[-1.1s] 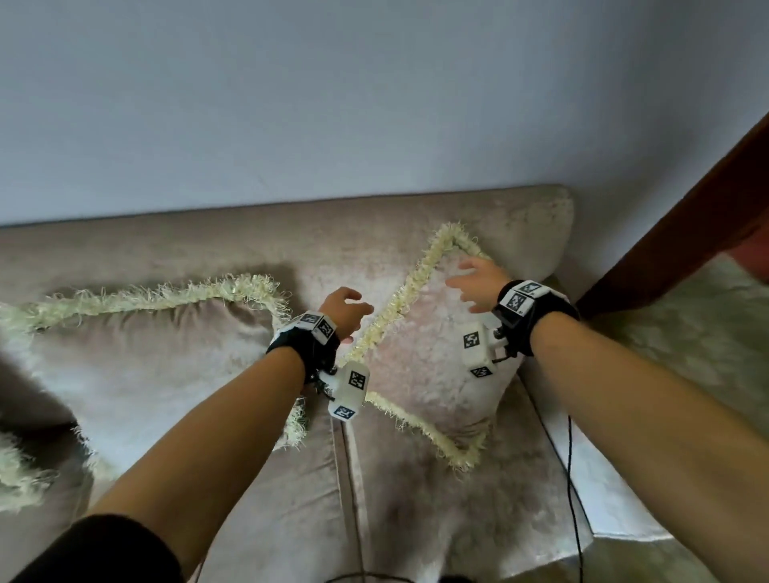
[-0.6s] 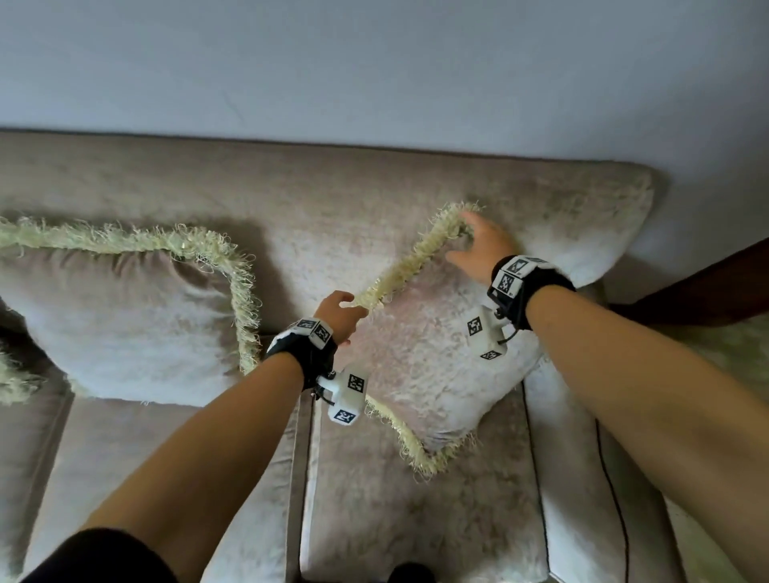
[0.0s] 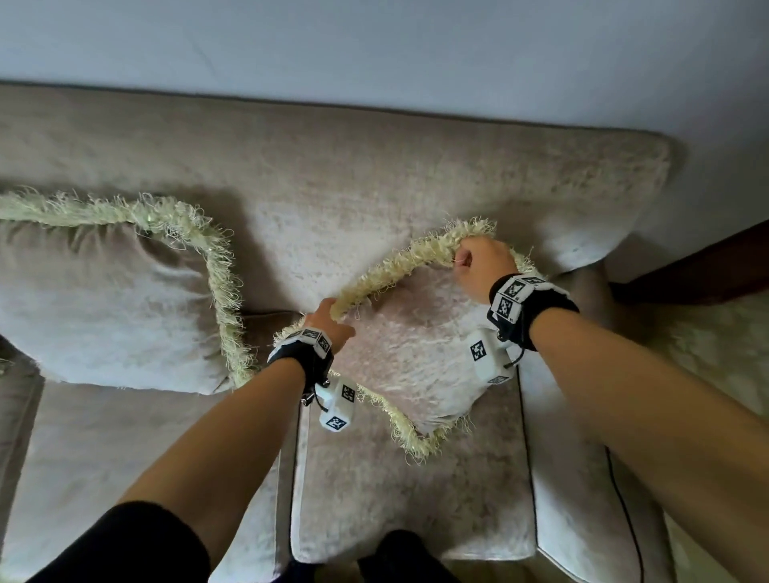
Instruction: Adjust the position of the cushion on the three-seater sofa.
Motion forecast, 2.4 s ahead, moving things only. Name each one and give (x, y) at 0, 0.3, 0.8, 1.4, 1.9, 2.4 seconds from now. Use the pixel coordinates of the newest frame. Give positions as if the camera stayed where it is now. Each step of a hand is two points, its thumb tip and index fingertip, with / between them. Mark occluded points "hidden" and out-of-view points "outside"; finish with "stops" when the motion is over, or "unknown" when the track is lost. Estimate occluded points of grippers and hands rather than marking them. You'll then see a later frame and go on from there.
beige velvet cushion with yellow fringe: (415, 337) (424, 335) (431, 307) (452, 303) (438, 306) (436, 308)
left hand: (351, 332)/(333, 299) (363, 335)/(345, 328) (376, 221)/(368, 223) (424, 207)/(413, 212) (396, 244)/(387, 226) (391, 243)/(383, 223)
right hand: (471, 268)/(459, 272) (463, 264)/(472, 260) (573, 251)/(594, 247) (574, 259)/(587, 253) (533, 261)/(534, 247) (534, 258)/(539, 237)

